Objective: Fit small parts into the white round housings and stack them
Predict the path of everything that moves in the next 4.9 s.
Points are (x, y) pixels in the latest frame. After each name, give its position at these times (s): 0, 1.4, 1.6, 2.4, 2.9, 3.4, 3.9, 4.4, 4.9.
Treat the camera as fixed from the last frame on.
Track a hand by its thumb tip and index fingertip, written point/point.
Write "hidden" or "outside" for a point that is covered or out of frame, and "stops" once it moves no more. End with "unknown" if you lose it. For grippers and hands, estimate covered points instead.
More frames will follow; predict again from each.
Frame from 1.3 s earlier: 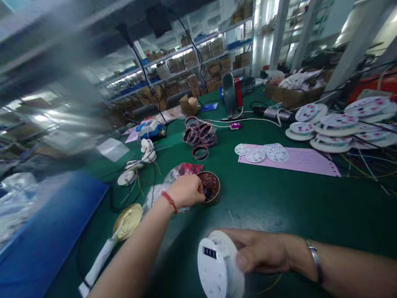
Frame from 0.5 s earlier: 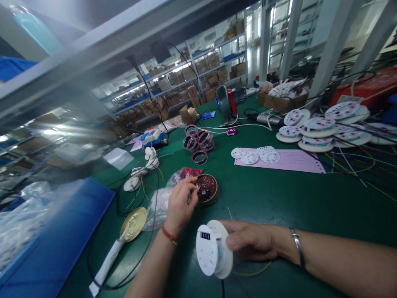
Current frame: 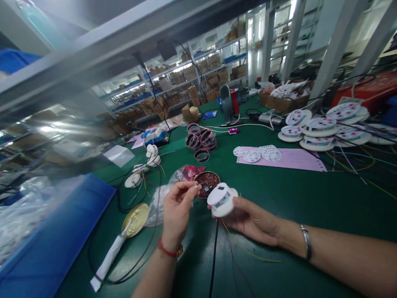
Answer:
white round meter housing with wires: (222, 200) (224, 196) (224, 197) (226, 201) (228, 198) (223, 211) stops
white printed dial plate: (240, 151) (240, 151) (240, 151) (240, 151) (240, 151) (240, 151) (245, 140) (221, 199) (219, 201)
small white pin gear: (198, 185) (211, 201) (214, 205) hidden hidden hidden hidden hidden hidden
left hand: (196, 187)/(195, 184) (212, 207)/(212, 205) (212, 210)/(212, 209) (215, 214)/(216, 215) (221, 215)/(227, 209) (236, 154)/(243, 147) (237, 143)/(241, 139) (209, 217)/(220, 205) (209, 218)/(222, 206)
right hand: (232, 199)/(217, 194) (230, 201)/(221, 194) (230, 204)/(222, 195) (233, 216)/(226, 197) (227, 212)/(224, 185) (227, 223)/(217, 208) (229, 220)/(216, 209) (226, 212)/(217, 204) (223, 213)/(217, 206)

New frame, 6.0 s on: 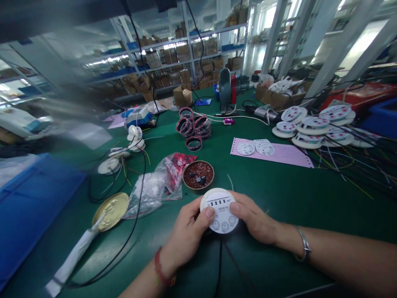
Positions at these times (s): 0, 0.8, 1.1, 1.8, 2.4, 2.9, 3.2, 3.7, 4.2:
white round meter housing with wires: (220, 210) (222, 213) (219, 224) (220, 207) (219, 218) (217, 228) (217, 238) (217, 246) (218, 250)
white printed dial plate: (220, 212) (223, 214) (219, 226) (222, 203) (223, 217) (223, 232) (222, 247) (223, 261) (223, 265)
white glue tube: (74, 257) (74, 257) (74, 257) (74, 257) (74, 254) outside (71, 297) outside outside
left hand: (215, 208)/(220, 207) (218, 209)/(223, 213) (225, 218)/(212, 217) (144, 181)/(148, 178) (75, 261)/(73, 252) (17, 256)/(3, 253) outside/(83, 276) outside outside/(117, 295)
right hand: (228, 205)/(211, 202) (224, 206)/(213, 207) (216, 225)/(220, 223) (223, 198)/(212, 204) (221, 223)/(212, 199) (223, 239)/(206, 209) (223, 256)/(213, 228) (225, 272)/(212, 234) (226, 277)/(213, 238)

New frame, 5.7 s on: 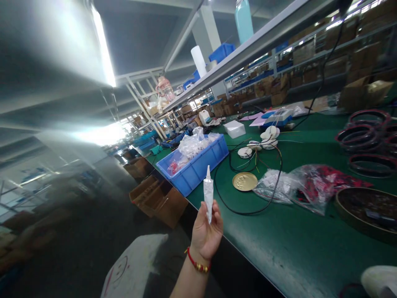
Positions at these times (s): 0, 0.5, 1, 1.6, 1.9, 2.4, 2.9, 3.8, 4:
white glue tube: (208, 194) (221, 190) (231, 187) (223, 191) stops

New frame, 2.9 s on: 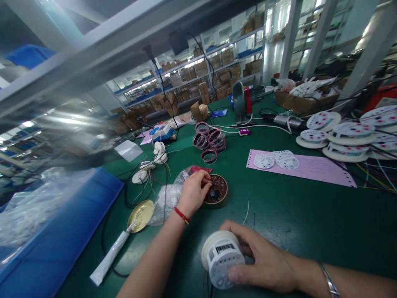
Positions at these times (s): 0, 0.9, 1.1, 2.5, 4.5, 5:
white round meter housing with wires: (223, 258) (233, 224) (231, 226) (239, 215) hidden hidden
left hand: (209, 184)/(211, 180) (209, 220)/(205, 215) (208, 224)/(206, 218) (208, 233)/(222, 219) unknown
right hand: (233, 289)/(221, 249) (233, 233)/(225, 212) (231, 235)/(224, 216) (236, 225)/(233, 206) unknown

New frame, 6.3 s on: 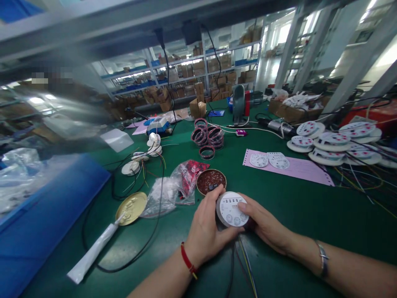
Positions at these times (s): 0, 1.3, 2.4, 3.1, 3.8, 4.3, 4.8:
left hand: (241, 228)/(223, 187) (180, 198)/(181, 197) (224, 212)/(225, 212) (225, 213)/(226, 213) (226, 215)/(227, 215) (227, 214)/(219, 210) (207, 209)/(220, 212)
right hand: (236, 203)/(225, 198) (232, 206)/(226, 197) (231, 210)/(229, 201) (229, 211)/(230, 205) (229, 211)/(228, 203) (229, 212)/(229, 205) (234, 204)/(231, 197)

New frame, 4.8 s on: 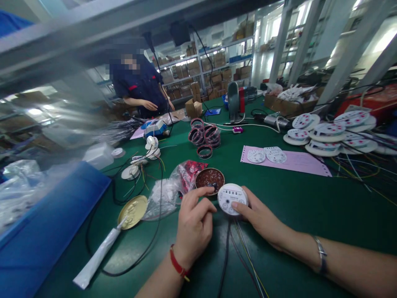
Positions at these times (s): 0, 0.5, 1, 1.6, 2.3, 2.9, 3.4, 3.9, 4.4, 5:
white round meter housing with wires: (233, 199) (235, 202) (235, 202) (234, 203) (233, 212) (232, 207) (233, 207) (232, 201) stops
white printed dial plate: (233, 200) (237, 202) (236, 203) (236, 204) (237, 218) (235, 208) (235, 208) (235, 202) stops
left hand: (205, 208)/(218, 210) (179, 187)/(184, 184) (174, 190)/(177, 188) (173, 193)/(176, 196) (175, 194)/(178, 195) (174, 197)/(178, 198) (179, 194)/(179, 198) (208, 200)/(212, 198) (223, 206)/(222, 207) (228, 205)/(219, 205)
right hand: (232, 201)/(229, 194) (231, 200)/(228, 194) (230, 199)/(229, 194) (229, 201)/(230, 197) (229, 222)/(230, 206) (229, 209)/(229, 203) (228, 207)/(229, 202) (229, 200)/(229, 196) (229, 198)/(230, 193) (228, 199)/(232, 195)

